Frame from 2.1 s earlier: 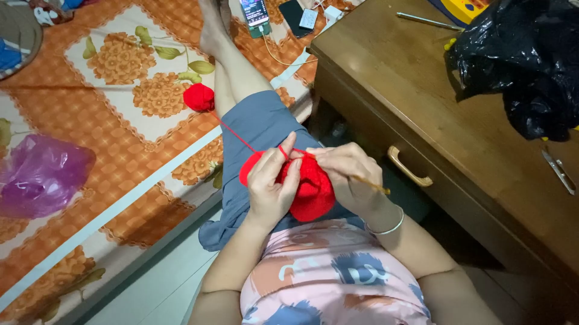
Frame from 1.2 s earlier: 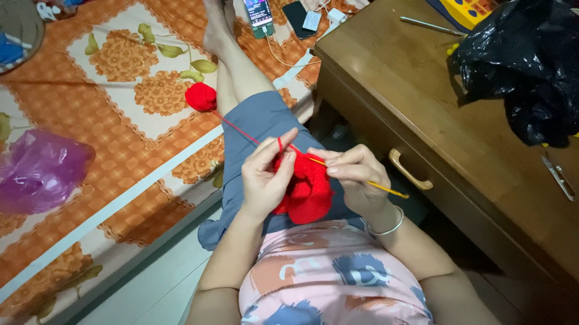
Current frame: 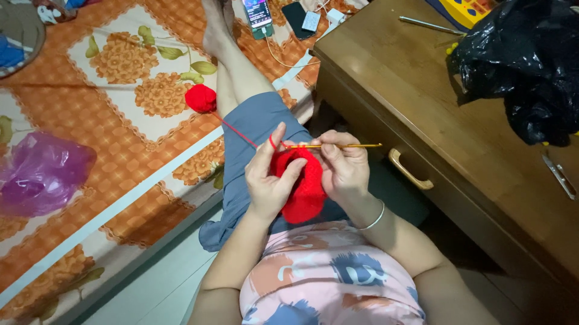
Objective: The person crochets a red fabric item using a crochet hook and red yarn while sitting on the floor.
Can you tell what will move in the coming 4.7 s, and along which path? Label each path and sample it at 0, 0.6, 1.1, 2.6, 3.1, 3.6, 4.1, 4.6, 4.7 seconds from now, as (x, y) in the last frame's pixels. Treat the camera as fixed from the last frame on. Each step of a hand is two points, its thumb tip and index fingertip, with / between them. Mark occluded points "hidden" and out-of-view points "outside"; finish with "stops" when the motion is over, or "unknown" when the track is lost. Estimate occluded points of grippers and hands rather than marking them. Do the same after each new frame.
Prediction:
red crocheted fabric piece: (303, 185) (303, 188) (301, 192) (308, 182) (306, 181) (304, 181) (316, 186) (319, 176) (322, 181)
gold crochet hook: (333, 146) (337, 150) (349, 159) (347, 145) (333, 158) (336, 166) (364, 138) (358, 129) (347, 137)
red yarn ball: (201, 98) (201, 98) (201, 98) (201, 98) (175, 69) outside stops
left hand: (306, 159)/(281, 126) (304, 169)/(289, 133) (297, 170)/(290, 141) (196, 120)/(198, 110) (171, 91)/(140, 83) (276, 132)/(278, 109) (307, 151)/(315, 120) (244, 148)/(273, 105) (244, 140)/(263, 101)
right hand: (328, 145)/(326, 139) (328, 148)/(326, 144) (331, 156)/(320, 155) (332, 146)/(332, 146) (329, 162)/(326, 160) (330, 172)/(326, 173) (363, 134)/(356, 133) (352, 128)/(347, 124) (339, 138)/(335, 134)

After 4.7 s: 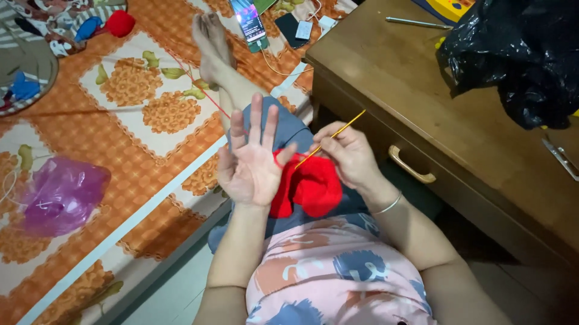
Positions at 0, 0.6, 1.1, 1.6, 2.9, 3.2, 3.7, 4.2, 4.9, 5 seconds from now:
red crocheted fabric piece: (309, 184) (306, 185) (308, 188) (299, 193) (291, 149) (288, 164) (294, 136) (290, 135) (281, 129) (285, 122)
gold crochet hook: (330, 139) (334, 137) (334, 139) (327, 145) (285, 114) (277, 101) (305, 117) (334, 130) (254, 52) (264, 59)
left hand: (222, 148)/(237, 110) (279, 175)/(276, 190) (294, 163)/(276, 129) (288, 158)/(278, 133) (256, 145)/(250, 131) (249, 137)/(243, 126) (270, 154)/(267, 148) (292, 163)/(296, 158) (232, 107)/(221, 97) (238, 111)/(229, 102)
right hand: (323, 140)/(319, 137) (328, 135)/(323, 133) (331, 135)/(326, 132) (316, 144)/(310, 141) (321, 132)/(324, 120) (305, 174)/(310, 148) (315, 117)/(325, 92) (316, 107)/(325, 110) (310, 156)/(310, 104) (319, 128)/(328, 110)

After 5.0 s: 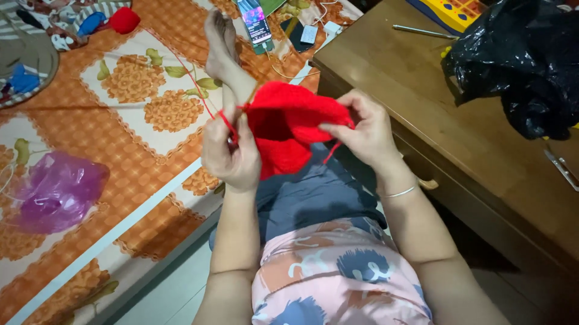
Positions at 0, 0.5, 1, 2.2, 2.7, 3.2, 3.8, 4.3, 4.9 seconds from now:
red crocheted fabric piece: (289, 125) (293, 140) (299, 144) (282, 161) (270, 155) (269, 156) (291, 160) (300, 162) (308, 189)
gold crochet hook: (271, 61) (283, 81) (295, 88) (295, 114) (291, 112) (290, 114) (308, 120) (330, 129) (344, 147)
left hand: (244, 112)/(236, 103) (252, 114)/(246, 99) (271, 115)/(268, 104) (266, 129)/(265, 121) (263, 123)/(262, 115) (262, 124)/(260, 114) (283, 138)/(270, 113) (289, 142)/(281, 120) (307, 162)/(294, 123)
right hand: (322, 131)/(332, 113) (335, 109)/(333, 101) (313, 140)/(321, 124) (420, 218)/(413, 222) unknown

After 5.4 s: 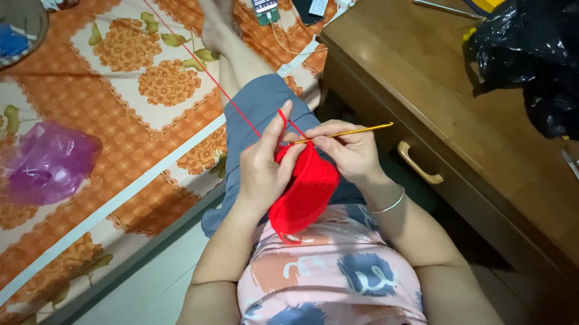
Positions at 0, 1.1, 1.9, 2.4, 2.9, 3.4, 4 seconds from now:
red crocheted fabric piece: (304, 190) (296, 161) (320, 188) (320, 192) stops
gold crochet hook: (344, 134) (312, 110) (360, 158) (363, 156) (366, 163) (378, 164) (386, 179)
left hand: (305, 143)/(290, 103) (281, 132)/(274, 101) (322, 168)/(319, 126) (314, 174)/(308, 116) (313, 171)/(306, 115) (315, 174)/(304, 116) (311, 175)/(303, 120)
right hand: (314, 141)/(309, 138) (317, 133)/(324, 117) (340, 163)/(332, 158) (351, 154)/(346, 155) (344, 168)/(342, 165) (350, 169)/(347, 164) (350, 171)/(344, 170)

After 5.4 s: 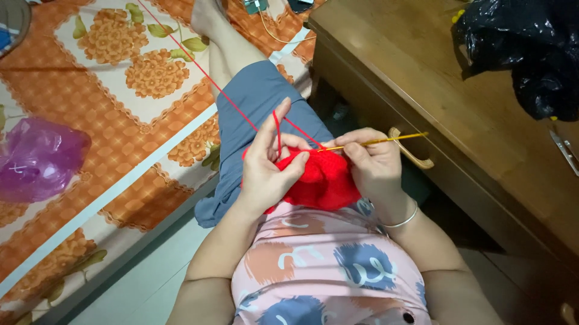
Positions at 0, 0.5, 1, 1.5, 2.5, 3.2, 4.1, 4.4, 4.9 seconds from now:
gold crochet hook: (373, 142) (361, 141) (372, 150) (383, 161) (358, 187) (382, 176) (362, 154) (341, 137) (355, 143)
left hand: (306, 156)/(285, 102) (309, 161)/(292, 103) (307, 160)/(290, 104) (306, 162)/(291, 108) (319, 156)/(300, 105) (305, 155)/(296, 111) (316, 151)/(323, 138) (314, 151)/(303, 130) (317, 158)/(310, 141)
right hand: (344, 142)/(334, 141) (347, 142)/(339, 142) (343, 151)/(332, 152) (342, 153)/(330, 155) (335, 159)/(323, 158) (346, 160)/(332, 165) (331, 145)/(325, 140) (340, 133)/(330, 126) (339, 140)/(332, 130)

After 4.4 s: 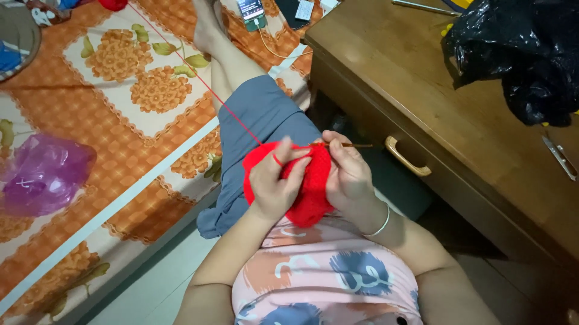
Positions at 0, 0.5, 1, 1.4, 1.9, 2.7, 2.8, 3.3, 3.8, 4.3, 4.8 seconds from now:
red crocheted fabric piece: (306, 185) (314, 184) (314, 192) (310, 194) (308, 196) (309, 187) (310, 189) (312, 184) (313, 191) stops
gold crochet hook: (337, 145) (350, 151) (356, 158) (362, 159) (369, 158) (341, 159) (340, 159) (338, 147) (350, 146) (361, 151) (361, 169)
left hand: (310, 159)/(299, 140) (313, 166)/(305, 149) (310, 165)/(285, 116) (307, 173)/(288, 117) (300, 178)/(297, 124) (301, 161)/(289, 118) (302, 160)/(288, 117) (291, 159)/(277, 119) (293, 160)/(276, 116) (294, 159)/(276, 116) (296, 161)/(277, 124)
right hand: (335, 142)/(325, 136) (334, 149)/(327, 139) (326, 156)/(322, 152) (325, 160)/(323, 157) (330, 161)/(321, 163) (312, 157)/(308, 153) (312, 156)/(307, 153) (325, 149)/(320, 145) (327, 152)/(319, 154) (331, 155)/(321, 157) (326, 159)/(313, 160)

